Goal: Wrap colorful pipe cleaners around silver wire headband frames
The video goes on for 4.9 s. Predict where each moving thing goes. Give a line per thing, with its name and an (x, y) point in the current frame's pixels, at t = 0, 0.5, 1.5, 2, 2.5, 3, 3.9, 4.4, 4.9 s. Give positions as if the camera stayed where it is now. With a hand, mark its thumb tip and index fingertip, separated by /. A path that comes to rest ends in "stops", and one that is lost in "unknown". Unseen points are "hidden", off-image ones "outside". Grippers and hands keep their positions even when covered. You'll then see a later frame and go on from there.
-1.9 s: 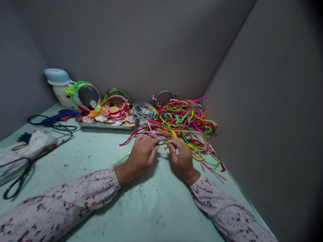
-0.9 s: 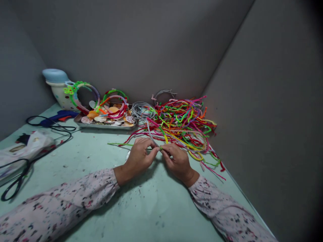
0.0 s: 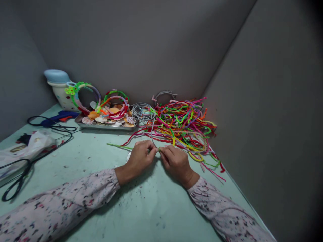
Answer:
green pipe cleaner: (130, 149) (131, 145) (132, 186) (130, 193) (118, 145) (121, 151) (133, 129) (140, 127) (142, 127)
partly wrapped silver wire headband frame: (152, 132) (164, 125) (158, 142) (158, 142) stops
left hand: (157, 148)/(155, 153) (164, 165)/(167, 164) (159, 149)/(159, 149) (159, 150)/(157, 150) (159, 151)/(156, 152) stops
right hand: (161, 153)/(160, 151) (173, 146)/(170, 142) (165, 152)/(161, 147) (165, 152)/(161, 148) (164, 153)/(160, 150) stops

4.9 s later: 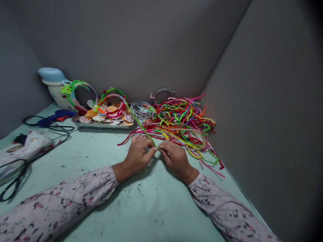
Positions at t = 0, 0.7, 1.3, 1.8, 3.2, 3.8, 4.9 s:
green pipe cleaner: (140, 124) (143, 120) (145, 125) (146, 132) (146, 134) (148, 136) (155, 142)
partly wrapped silver wire headband frame: (155, 141) (157, 142) (157, 142) (157, 142) (155, 136) (155, 134) (152, 132)
left hand: (157, 147)/(153, 151) (158, 148)/(158, 145) (158, 147)/(160, 145) (158, 147)/(159, 146) (158, 147)/(157, 145) (158, 147)/(158, 146) (156, 145)/(158, 140)
right hand: (162, 151)/(159, 149) (164, 147)/(161, 144) (163, 148)/(160, 145) (163, 149)/(160, 146) (164, 149)/(161, 145) (164, 149)/(160, 146) (166, 146)/(163, 143)

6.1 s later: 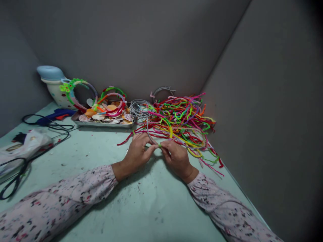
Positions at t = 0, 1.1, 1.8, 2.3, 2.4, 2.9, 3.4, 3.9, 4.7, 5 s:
green pipe cleaner: (155, 146) (152, 138) (141, 183) (139, 189) (148, 189) (153, 190) (158, 177) (147, 117) (148, 114) (146, 116)
partly wrapped silver wire headband frame: (150, 131) (160, 125) (157, 134) (157, 136) (157, 136) (157, 137) (157, 137) (157, 138) (157, 134) (156, 133)
left hand: (158, 146)/(155, 148) (156, 145)/(155, 138) (154, 145)/(156, 143) (156, 146)/(157, 143) (157, 146)/(157, 143) (158, 146)/(156, 145) (157, 147)/(156, 146) (157, 146)/(155, 146) (157, 142)/(156, 144) (154, 138)/(152, 142)
right hand: (163, 148)/(160, 147) (168, 143)/(166, 141) (166, 145)/(164, 142) (164, 147)/(161, 143) (164, 147)/(161, 143) (164, 147)/(161, 144) (163, 148)/(160, 145) (163, 148)/(160, 145) (164, 146)/(161, 141) (164, 144)/(161, 136)

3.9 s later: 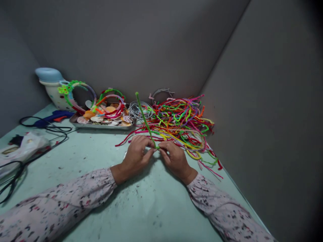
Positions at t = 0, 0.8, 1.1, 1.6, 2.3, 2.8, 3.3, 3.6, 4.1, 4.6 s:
green pipe cleaner: (145, 120) (146, 117) (144, 118) (145, 115) (147, 124) (147, 124) (152, 120) (152, 120) (152, 124) (151, 125)
partly wrapped silver wire headband frame: (155, 141) (155, 136) (155, 136) (155, 134) (153, 134) (153, 133) (155, 132) stops
left hand: (155, 149)/(153, 149) (155, 145)/(154, 147) (152, 141)/(150, 145) (153, 139)/(151, 143) (152, 139)/(150, 146) (152, 140)/(150, 147) (153, 140)/(153, 138) (155, 141)/(157, 140) stops
right hand: (161, 151)/(158, 148) (162, 148)/(159, 143) (162, 146)/(160, 138) (161, 144)/(158, 139) (159, 145)/(155, 143) (158, 146)/(154, 143) (161, 142)/(159, 140) stops

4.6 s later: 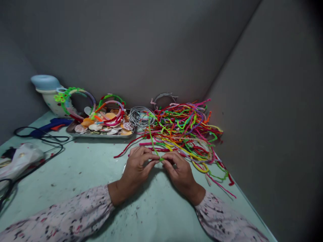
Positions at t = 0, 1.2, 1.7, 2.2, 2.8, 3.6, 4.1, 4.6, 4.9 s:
green pipe cleaner: (152, 139) (154, 140) (154, 141) (155, 145) (153, 149) (158, 170) (161, 161) (160, 171) (162, 172)
partly wrapped silver wire headband frame: (158, 149) (159, 148) (159, 149) (159, 153) (158, 158) (158, 156) (159, 149) (163, 152) (167, 149)
left hand: (157, 161)/(160, 158) (158, 161)/(160, 161) (158, 161)/(159, 162) (159, 166)/(160, 167) (157, 168)/(160, 169) (156, 172)/(161, 171) (156, 172)/(160, 162) (160, 177)/(164, 168) (159, 177)/(164, 171)
right hand: (165, 161)/(162, 159) (166, 164)/(162, 161) (166, 164)/(162, 161) (166, 169)/(162, 165) (167, 171)/(163, 168) (167, 173)/(164, 169) (174, 165)/(172, 160) (176, 167)/(172, 165) (179, 164)/(179, 160)

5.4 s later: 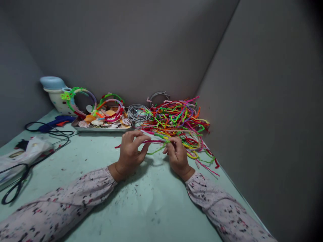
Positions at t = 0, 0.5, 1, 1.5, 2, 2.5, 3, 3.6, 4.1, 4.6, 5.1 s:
green pipe cleaner: (151, 153) (153, 154) (152, 159) (152, 160) (150, 162) (149, 164) (146, 163) (145, 164) (134, 137) (129, 147) (128, 145)
partly wrapped silver wire headband frame: (159, 135) (154, 141) stops
left hand: (149, 144)/(151, 139) (153, 147)/(155, 146) (154, 149)/(155, 148) (154, 150)/(155, 149) (155, 150)/(154, 150) (156, 150)/(153, 150) (156, 150)/(153, 151) (156, 150)/(153, 150) (154, 148)/(153, 150) stops
right hand: (169, 144)/(168, 142) (161, 149)/(159, 148) (161, 150)/(159, 148) (161, 150)/(159, 148) (161, 150)/(158, 149) (161, 150)/(158, 148) (161, 151)/(158, 149) (161, 150)/(158, 148) (160, 152)/(157, 150) (160, 151)/(157, 149) (158, 152)/(156, 147)

